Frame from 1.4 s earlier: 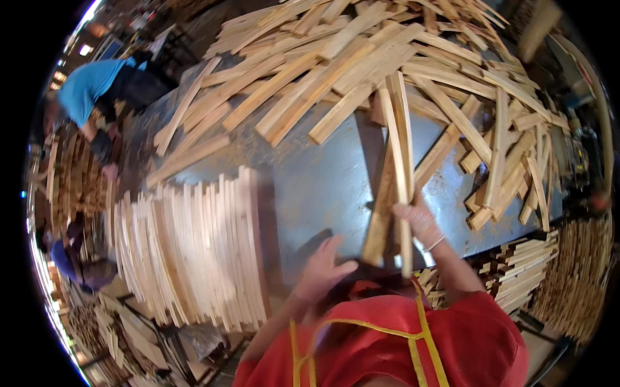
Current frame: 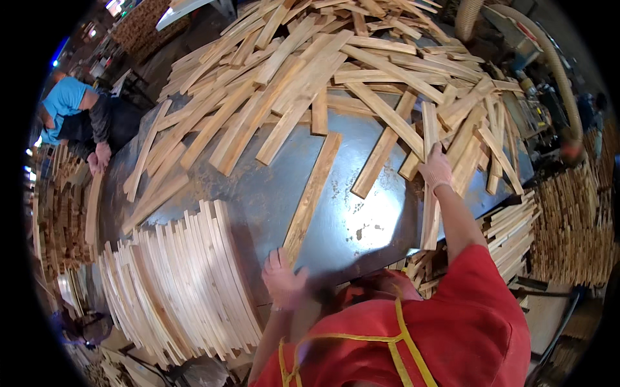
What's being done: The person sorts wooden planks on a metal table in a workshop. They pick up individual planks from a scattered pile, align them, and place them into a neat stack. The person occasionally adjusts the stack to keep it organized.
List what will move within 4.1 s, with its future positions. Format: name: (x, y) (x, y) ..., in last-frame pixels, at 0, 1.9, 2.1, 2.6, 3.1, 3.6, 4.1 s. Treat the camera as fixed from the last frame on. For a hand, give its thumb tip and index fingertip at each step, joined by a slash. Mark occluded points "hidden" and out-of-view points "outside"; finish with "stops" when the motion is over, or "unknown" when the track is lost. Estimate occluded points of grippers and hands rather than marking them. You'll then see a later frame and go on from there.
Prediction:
brown-streaked wooden plank: (430, 174) (444, 184) (444, 184) (429, 212) (390, 281) (516, 219) (517, 247)
tan wooden plank: hidden (434, 126) (410, 161) (375, 191) (285, 244) (249, 264) hidden
pale wooden plank: (389, 118) (389, 118) (389, 118) (389, 118) (389, 118) (389, 118) (408, 141)
left hand: (304, 270)/(285, 251) (339, 294)/(336, 272) (351, 273)/(340, 248) (345, 267)/(334, 239) (297, 303)/(288, 291) (285, 295)/(270, 274) (359, 183)/(335, 162)
right hand: (422, 165)/(437, 149) (431, 138)/(444, 131) (405, 169)/(413, 152) (402, 219)/(421, 199) (374, 274)/(366, 262) (464, 235)/(468, 225) (503, 256)/(504, 260)

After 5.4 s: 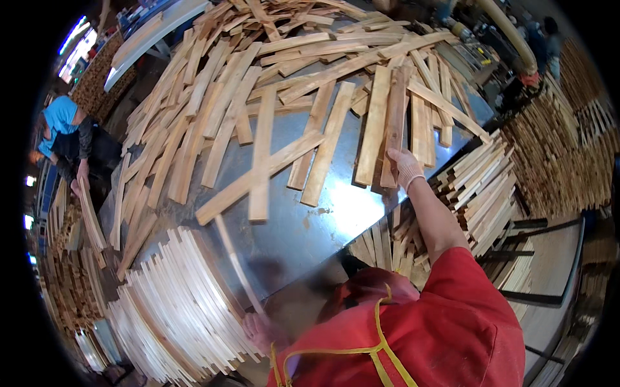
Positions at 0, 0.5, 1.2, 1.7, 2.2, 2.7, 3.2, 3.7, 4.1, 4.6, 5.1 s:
reddish wooden plank: (394, 126) (506, 182) hidden hidden hidden hidden hidden hidden hidden hidden hidden
pinkish tan wooden plank: (262, 155) (262, 155) (257, 169) (209, 299) hidden hidden hidden hidden hidden hidden hidden
yellowish wooden plank: (373, 124) (373, 124) (373, 124) (228, 191) (226, 291) hidden hidden hidden hidden hidden hidden
pale wooden plank: (327, 143) (327, 143) (327, 143) (327, 143) (327, 143) (327, 143) (327, 143) (327, 143) (327, 143) (327, 143) (245, 167)
bundle of pale planks: hidden hidden hidden (210, 295) (220, 302) (231, 270) (233, 265) (147, 235) (219, 284) (217, 288) (210, 289)
left hand: (246, 328)/(239, 321) (226, 240)/(203, 228) (283, 247)/(287, 244) (270, 326)/(253, 324) (236, 361)/(236, 360) (251, 326)/(254, 324) (211, 279)/(209, 283) (150, 296)/(127, 288) (174, 318)/(168, 299) (204, 323)/(201, 315) (261, 315)/(242, 305)
right hand: (390, 151)/(391, 153) (484, 205)/(486, 211) (371, 153)/(369, 137) (284, 181)/(282, 169) (250, 297)/(254, 281) (237, 233)/(241, 217) (233, 240)/(236, 226) (162, 235)/(158, 201) (233, 275)/(225, 244) (259, 271)/(254, 249) (256, 177)/(252, 158)

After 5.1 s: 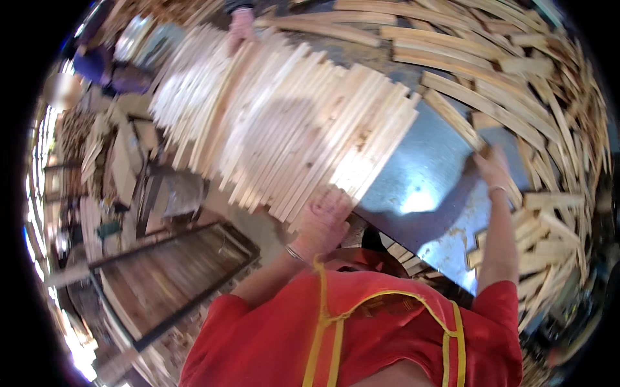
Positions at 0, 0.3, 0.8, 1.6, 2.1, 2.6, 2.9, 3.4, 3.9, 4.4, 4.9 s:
pale wooden plank: (465, 131) (452, 131) (372, 184) hidden hidden hidden hidden hidden hidden hidden hidden
pale wooden plank: hidden hidden hidden (543, 219) (464, 221) (421, 184) (375, 162) (385, 171) hidden hidden hidden
bark-edged wooden plank: hidden hidden hidden (567, 186) (567, 186) (557, 171) (548, 208) (523, 211) (598, 119) (583, 225) hidden
yellowish wooden plank: hidden hidden hidden (557, 201) (557, 201) (557, 201) (557, 201) (557, 201) (557, 201) (557, 201) (528, 208)
left hand: (346, 223)/(348, 199) (247, 211)/(242, 210) (244, 202)/(251, 207) (246, 195)/(238, 186) (419, 236)/(427, 205) (376, 232)/(381, 212) (349, 205)/(352, 181) (367, 244)/(379, 216) (388, 257)/(399, 232) (440, 231)/(452, 206) (456, 234)/(468, 209)
right hand: (473, 157)/(484, 144) (477, 175)/(475, 167) (368, 194)/(376, 181) (505, 213)/(512, 205) (507, 203)/(510, 194) (541, 220)/(547, 216) (531, 243)/(521, 223) (469, 253)/(463, 246) (551, 186)/(558, 180) (497, 212)/(498, 203) (524, 218)/(527, 202)

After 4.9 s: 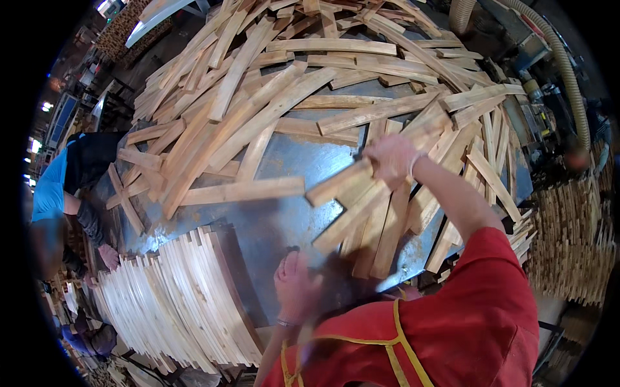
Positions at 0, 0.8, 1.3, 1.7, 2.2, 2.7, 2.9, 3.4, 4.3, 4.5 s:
tan wooden plank: (242, 191) (233, 219) (239, 234) (220, 223) (247, 272) (245, 286) (242, 284) (242, 284) hidden hidden
yellowish wooden plank: (373, 164) (244, 291) hidden hidden hidden hidden hidden hidden hidden hidden
golden wooden plank: hidden hidden (378, 156) (360, 150) (337, 202) (311, 223) (299, 224) (286, 228) (247, 274) hidden
pale wooden plank: hidden hidden (458, 136) (458, 136) (458, 136) (458, 136) (458, 136) (266, 142) (239, 303) (237, 298)
brown wooden plank: hidden hidden hidden hidden hidden hidden (309, 311) (309, 311) (309, 311) (302, 344)
left hand: (319, 276)/(305, 252) (266, 328)/(247, 318) (287, 292)/(260, 277) (288, 257)/(270, 240) (271, 318)/(270, 298) (268, 330)/(249, 321) (287, 303)/(268, 287) (289, 288)/(283, 277) (279, 330)/(259, 318) (270, 328)/(257, 315)
right hand: (382, 174)/(372, 156) (305, 237)/(301, 215) (357, 192)/(362, 179) (397, 142)/(420, 127) (348, 176)/(359, 150) (304, 225)/(308, 202) (291, 243)/(285, 223) (331, 159)/(331, 130) (266, 308)/(272, 295) (285, 262)/(286, 245)

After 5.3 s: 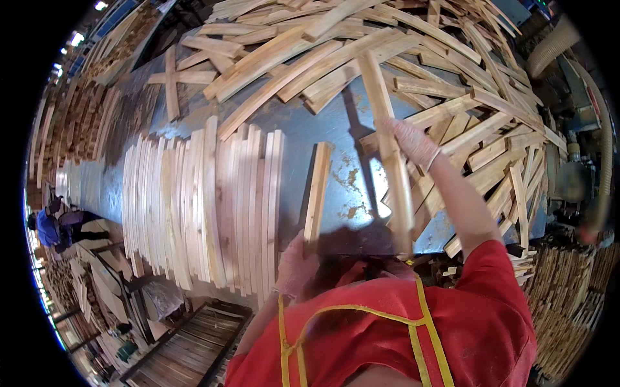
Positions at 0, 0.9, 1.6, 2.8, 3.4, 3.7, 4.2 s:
brown wooden plank: (317, 198) (289, 192) hidden hidden hidden hidden hidden
long tan wooden plank: (386, 145) (430, 103) (422, 122) hidden hidden hidden hidden
knotty wooden plank: (421, 118) (405, 133) (358, 181) (291, 202) hidden hidden hidden
pale wooden plank: hidden hidden hidden (455, 110) (324, 180) (305, 185) (297, 196)
light wooden plank: hidden hidden hidden (459, 152) (459, 152) (459, 152) (384, 209)
left hand: (312, 254)/(304, 231) (312, 249)/(302, 222) (345, 235)/(345, 219) (337, 253)/(335, 223) (329, 252)/(318, 223) (304, 260)/(297, 235) (350, 260)/(346, 226)
right hand: (376, 123)/(375, 131) (370, 164)/(364, 154) (429, 139)/(415, 138) (446, 153)/(469, 142) (322, 235)/(333, 215) (375, 200)/(371, 179) (412, 164)/(415, 146)

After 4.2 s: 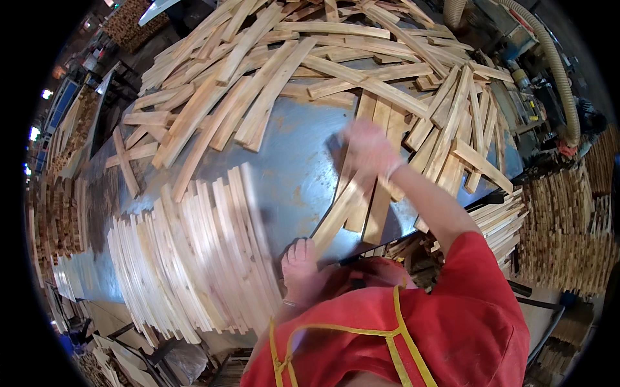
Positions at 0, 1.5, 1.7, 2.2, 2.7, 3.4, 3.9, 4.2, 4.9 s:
tan wooden plank: hidden hidden hidden (255, 241) (221, 307) (177, 301) (177, 301) (177, 301) hidden
bundle of narrow pale planks: hidden (248, 262) (239, 271) (223, 285) (223, 285) (242, 258) (265, 229) (219, 214) (248, 262)
left hand: (327, 270)/(310, 241) (289, 311)/(304, 305) (296, 318)/(291, 307) (288, 310)/(265, 290) (226, 310)/(217, 301) (251, 330)/(259, 320) (258, 238)/(242, 243) (228, 237)/(197, 233) (222, 270)/(211, 252)
right hand: (352, 160)/(349, 143) (282, 231)/(286, 207) (277, 243)/(282, 213) (279, 264)/(268, 244) (261, 254)/(232, 247) (266, 235)/(270, 216) (271, 197)/(281, 178) (250, 181)/(255, 152) (291, 243)/(290, 220)

